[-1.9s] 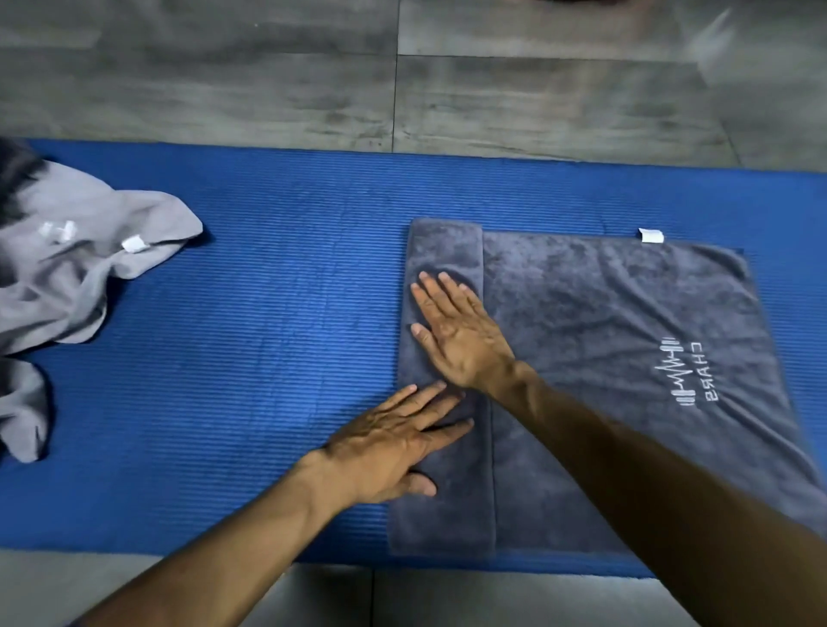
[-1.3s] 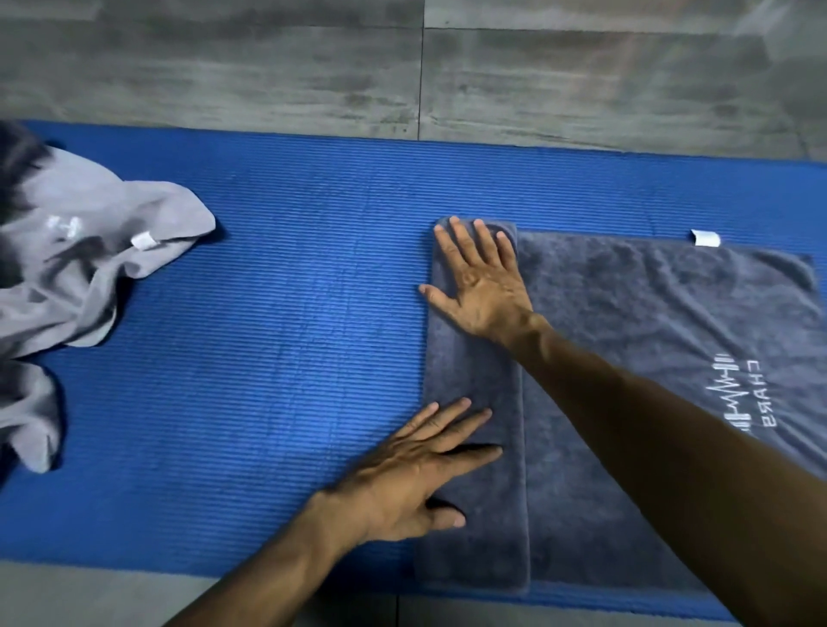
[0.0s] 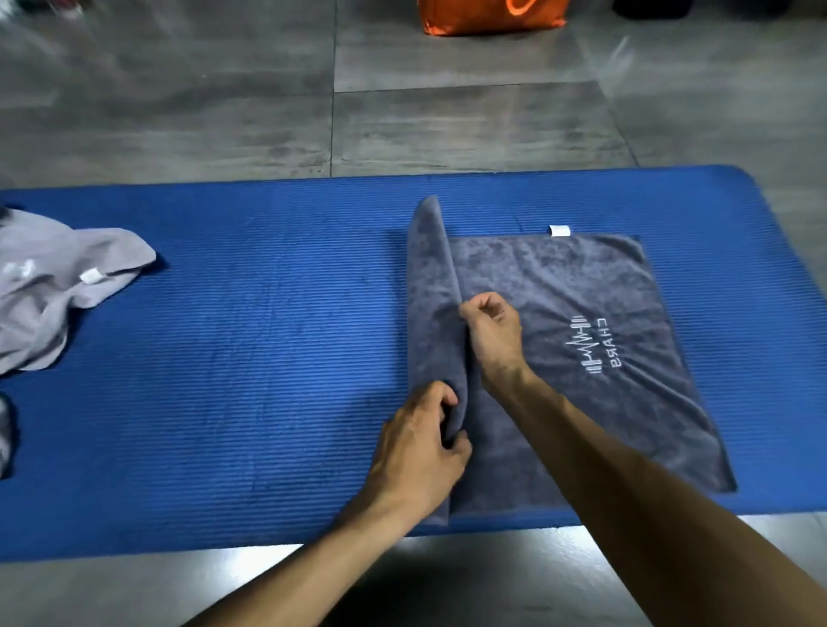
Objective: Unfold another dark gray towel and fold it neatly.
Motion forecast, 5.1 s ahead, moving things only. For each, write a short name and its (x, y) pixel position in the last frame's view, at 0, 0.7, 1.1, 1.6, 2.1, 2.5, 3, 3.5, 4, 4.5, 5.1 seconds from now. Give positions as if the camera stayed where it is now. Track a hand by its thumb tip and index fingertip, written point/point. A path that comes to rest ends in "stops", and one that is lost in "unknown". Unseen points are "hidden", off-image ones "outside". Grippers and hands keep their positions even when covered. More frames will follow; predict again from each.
dark gray towel with white logo: (549, 365) (558, 364) (539, 364) (498, 362) (447, 373) (446, 367) (437, 362) (430, 367) (444, 373) (461, 378) (482, 371)
left hand: (477, 431)/(465, 404) (454, 435)/(450, 428) (430, 450)/(427, 436) (382, 450)/(382, 432) (318, 474)/(326, 434) (363, 467)/(376, 422) (365, 473)/(386, 426) (375, 503)/(399, 441) (343, 428)/(328, 393) (370, 435)/(364, 402) (422, 422)/(422, 393)
right hand: (462, 311)/(469, 316) (476, 353)/(498, 337) (418, 336)/(438, 329) (364, 346)/(375, 348) (351, 404)/(336, 376) (336, 365)/(334, 338) (318, 301)/(327, 262) (311, 291)/(323, 246) (320, 375)/(343, 388) (337, 383)/(367, 358) (467, 385)/(464, 377)

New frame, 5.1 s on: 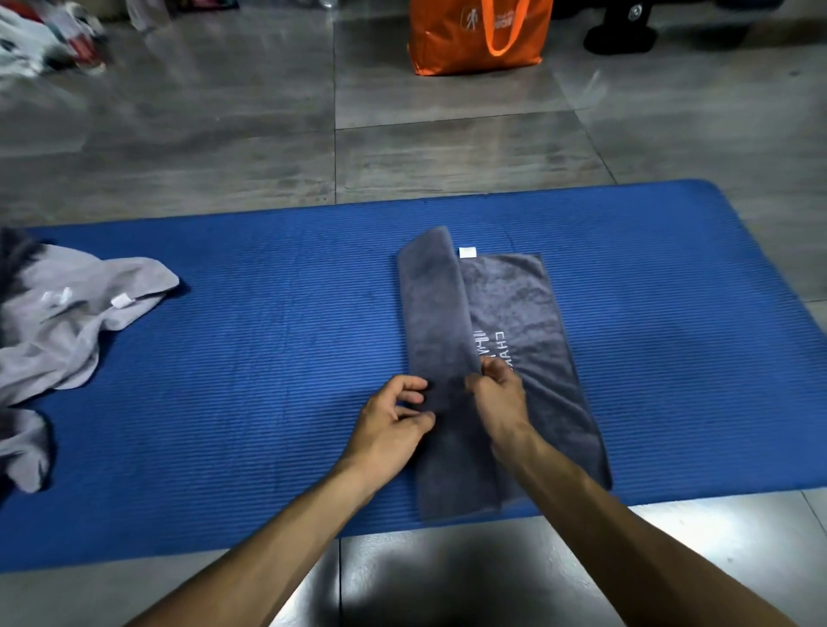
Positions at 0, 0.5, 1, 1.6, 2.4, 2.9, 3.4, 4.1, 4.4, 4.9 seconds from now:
dark gray towel with white logo: (481, 368) (491, 373) (469, 378) (445, 384) (382, 379) (370, 380) (367, 382) (377, 383) (375, 382) (377, 406)
left hand: (429, 417)/(428, 389) (443, 451)/(437, 442) (421, 458)/(422, 443) (342, 427)/(334, 429) (249, 353)/(244, 340) (295, 451)/(291, 422) (297, 411)/(285, 371) (258, 387)/(247, 346) (253, 385)/(235, 366) (242, 462)/(235, 448)
right hand: (468, 383)/(465, 375) (468, 421)/(467, 410) (443, 451)/(426, 440) (382, 475)/(373, 465) (427, 439)/(420, 437) (455, 386)/(460, 371) (386, 330)/(390, 301) (422, 301)/(415, 282) (438, 296)/(436, 285) (494, 354)/(496, 340)

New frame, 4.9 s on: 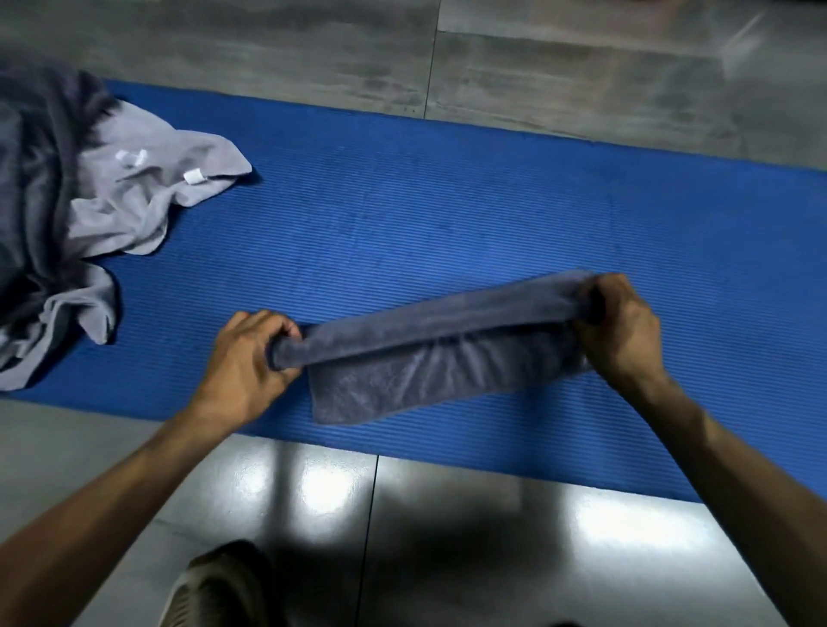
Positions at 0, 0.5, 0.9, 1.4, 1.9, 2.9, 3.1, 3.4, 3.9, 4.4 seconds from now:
dark gray towel with white logo: (446, 343) (448, 359) (443, 360) (446, 361) (458, 243) (449, 316) (447, 316) (445, 321) (448, 317) (446, 313)
left hand: (305, 364)/(299, 349) (296, 412)/(315, 397) (368, 385)/(366, 342) (337, 381)/(325, 358) (398, 365)/(425, 342) (386, 401)/(389, 381) (394, 401)/(386, 370) (405, 361)/(403, 335) (411, 369)/(430, 338) (402, 392)/(400, 363)
right hand: (578, 319)/(584, 304) (581, 356)/(584, 349) (464, 362)/(471, 323) (543, 332)/(535, 303) (602, 219)/(599, 184) (462, 459)/(429, 396) (456, 457)/(427, 403) (458, 302)/(453, 286) (480, 213)/(468, 214) (462, 293)/(455, 262)

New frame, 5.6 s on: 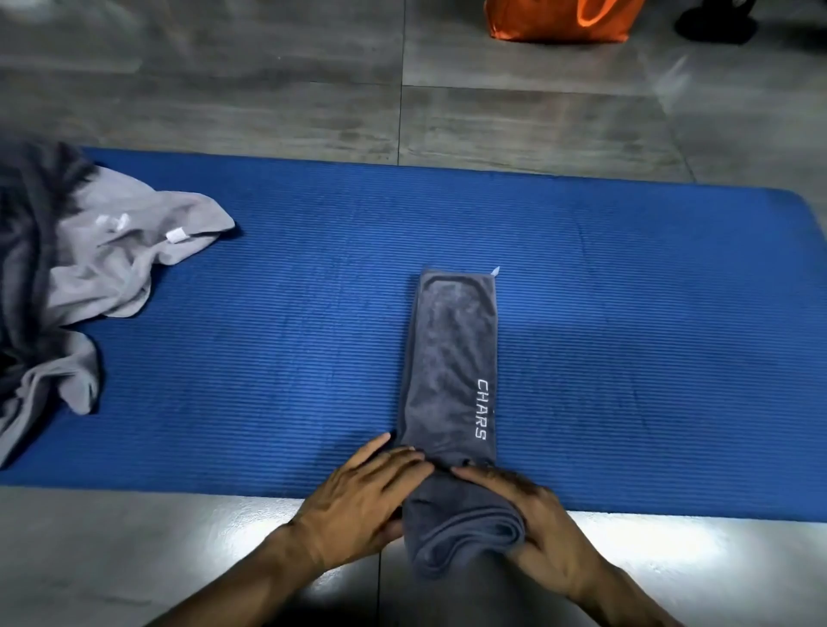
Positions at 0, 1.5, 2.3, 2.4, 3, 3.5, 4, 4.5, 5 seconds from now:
dark gray towel with white logo: (452, 414) (453, 376) (457, 389) (457, 408) (459, 405) (446, 414) (425, 435) (422, 426) (418, 428)
left hand: (414, 521)/(428, 467) (396, 414)/(426, 378) (396, 443)/(436, 377) (410, 478)/(439, 401) (444, 394)/(432, 384) (430, 372)/(427, 386) (433, 386)/(409, 410) (407, 411)/(363, 394) (426, 424)/(410, 405)
right hand: (475, 522)/(457, 460) (498, 440)/(476, 385) (484, 443)/(480, 385) (483, 474)/(480, 411) (483, 401)/(476, 390) (463, 418)/(477, 403) (439, 399)/(445, 360) (432, 399)/(446, 353) (442, 390)/(465, 363)

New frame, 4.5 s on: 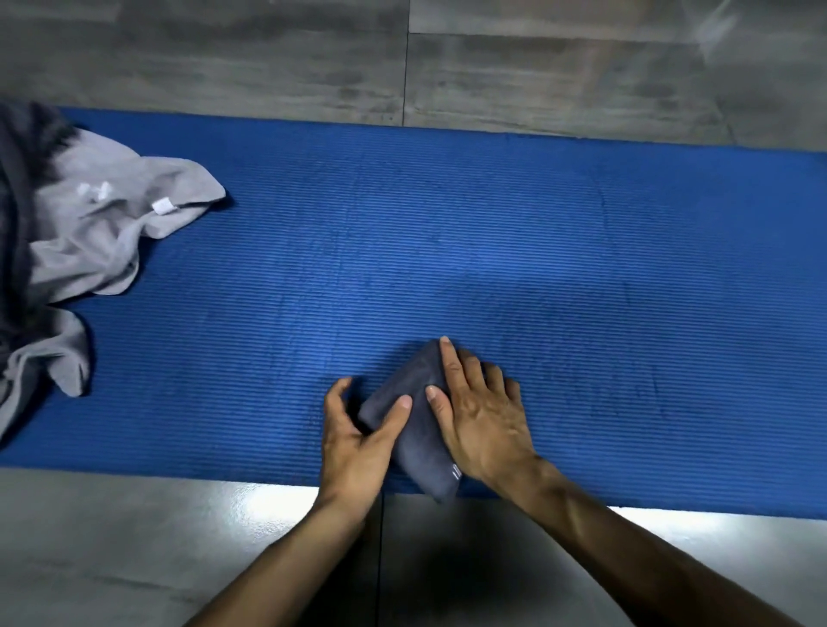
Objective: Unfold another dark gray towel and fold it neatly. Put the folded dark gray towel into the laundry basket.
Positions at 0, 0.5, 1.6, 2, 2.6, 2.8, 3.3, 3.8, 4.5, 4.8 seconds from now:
dark gray towel with white logo: (424, 416) (419, 419) (441, 274) hidden hidden hidden hidden hidden hidden hidden
left hand: (408, 401)/(362, 380) (427, 418)/(411, 394) (425, 217)/(422, 235) unknown
right hand: (435, 389)/(451, 338) (445, 382)/(471, 350) (465, 221)/(462, 231) unknown

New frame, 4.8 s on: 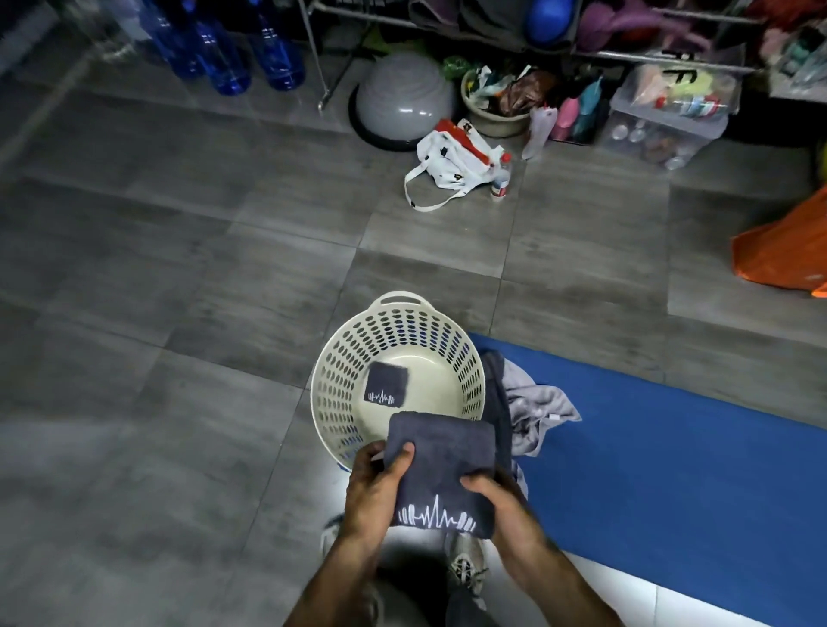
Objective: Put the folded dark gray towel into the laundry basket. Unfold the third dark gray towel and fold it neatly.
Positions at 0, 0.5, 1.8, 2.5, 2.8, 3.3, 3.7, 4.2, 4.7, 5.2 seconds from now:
dark gray towel with white logo: (441, 472) (419, 394) (419, 387) (424, 394) (424, 394) (424, 394) (424, 394) (424, 394) (424, 394) hidden
left hand: (417, 446)/(403, 448) (404, 383)/(402, 381) (397, 404)/(398, 382) (418, 427)/(416, 386) (448, 453)/(440, 400) outside/(524, 554) outside outside outside outside
right hand: (455, 488)/(453, 462) (430, 394)/(437, 386) (431, 390)/(447, 395) (442, 426)/(455, 413) (490, 480)/(502, 450) outside outside outside outside outside

